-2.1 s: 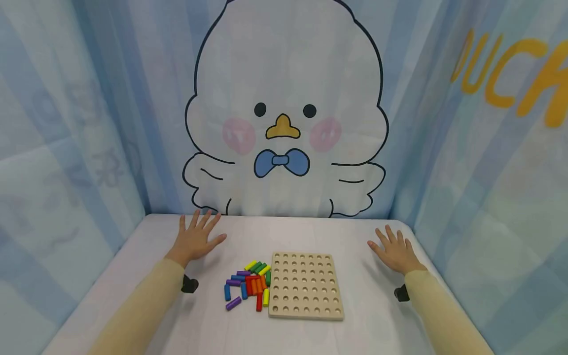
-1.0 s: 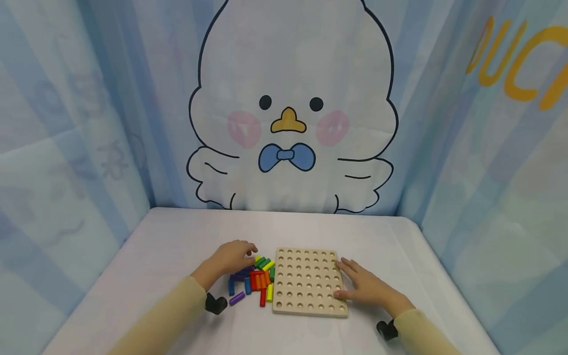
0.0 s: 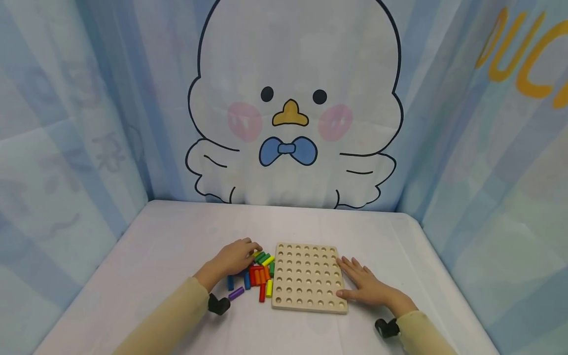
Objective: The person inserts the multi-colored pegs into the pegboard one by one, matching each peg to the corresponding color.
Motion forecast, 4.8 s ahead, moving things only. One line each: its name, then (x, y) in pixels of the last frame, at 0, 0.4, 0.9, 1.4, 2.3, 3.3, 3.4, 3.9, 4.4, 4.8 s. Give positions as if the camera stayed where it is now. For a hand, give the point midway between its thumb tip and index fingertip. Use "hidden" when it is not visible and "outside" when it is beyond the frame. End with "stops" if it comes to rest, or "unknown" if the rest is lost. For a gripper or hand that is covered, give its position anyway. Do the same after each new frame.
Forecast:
yellow peg: (257, 254) (256, 254) (255, 252) (263, 245) (277, 244) (280, 243) stops
left hand: (261, 255) (260, 254) (262, 253) (269, 245) (278, 240) (280, 238) (281, 238) (281, 240) (281, 242) (274, 250)

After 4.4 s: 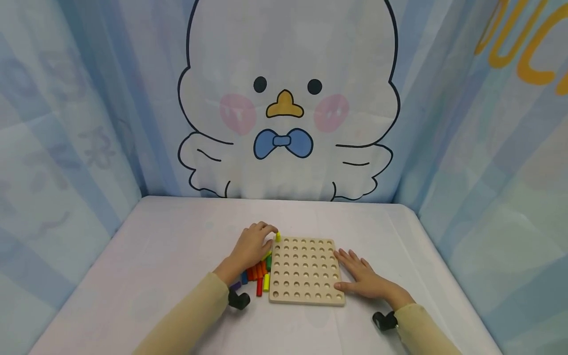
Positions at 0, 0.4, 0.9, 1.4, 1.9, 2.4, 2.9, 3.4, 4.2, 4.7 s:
yellow peg: (268, 254) (268, 254) (268, 254) (268, 254) (268, 254) (268, 254) (268, 254) (269, 254) (269, 253) (276, 239)
left hand: (277, 237) (271, 244) (270, 251) (271, 253) (270, 253) (270, 253) (272, 247) (272, 253) (272, 252) (278, 240)

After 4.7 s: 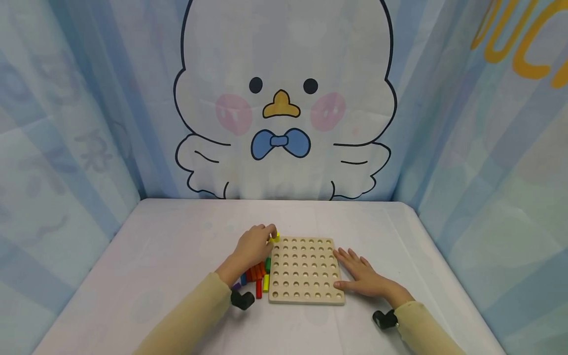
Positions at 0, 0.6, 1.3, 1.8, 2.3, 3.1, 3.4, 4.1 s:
yellow peg: (274, 240) (281, 235) (286, 238) stops
left hand: (276, 241) (282, 233) (285, 234) (284, 233) (286, 234) (287, 235) (287, 238) (279, 269)

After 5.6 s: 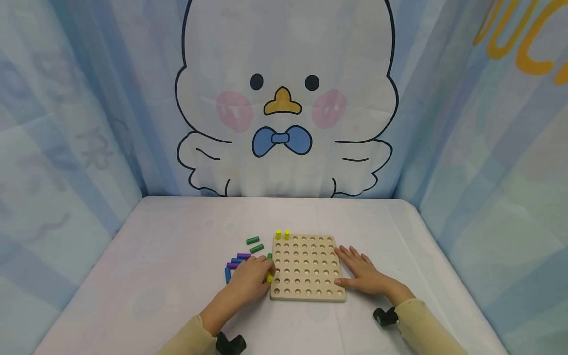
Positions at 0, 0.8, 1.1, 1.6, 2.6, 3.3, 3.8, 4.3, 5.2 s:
yellow peg: (269, 278) (279, 260) (290, 250) (292, 236) stops
left hand: (274, 277) (284, 261) (287, 249) (290, 234) (295, 232) (299, 229) (296, 234) (272, 233) (261, 242)

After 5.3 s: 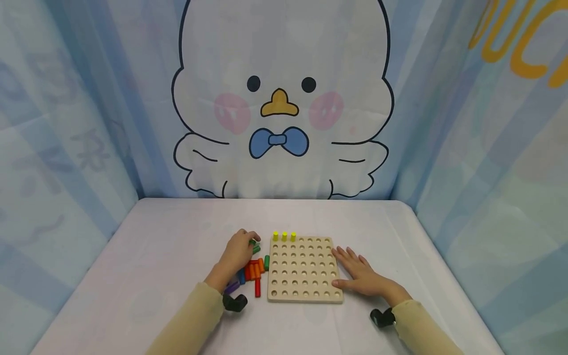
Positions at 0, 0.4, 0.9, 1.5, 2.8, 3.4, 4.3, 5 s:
green peg: (253, 242) (257, 241) (264, 240) (275, 245) stops
green peg: (257, 249) (257, 249) hidden hidden hidden (259, 251) (259, 250) (273, 249)
left hand: (259, 243) (264, 241) (271, 237) (275, 238) (268, 239) (264, 251) (264, 250) (274, 241)

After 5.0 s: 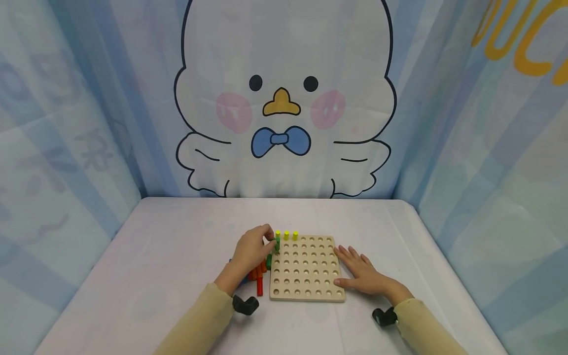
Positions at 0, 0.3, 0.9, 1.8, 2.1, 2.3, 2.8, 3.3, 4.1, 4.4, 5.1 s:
green peg: (275, 248) (284, 240) stops
green peg: (269, 261) (269, 261) (269, 261) (269, 261) (269, 261) (269, 261) (269, 260) (268, 258) (270, 248) (270, 244) (272, 239)
left hand: (276, 240) (281, 237) (287, 237) (283, 239) (275, 239) (272, 251) (271, 261) (272, 258) (274, 248) (275, 245) (277, 239)

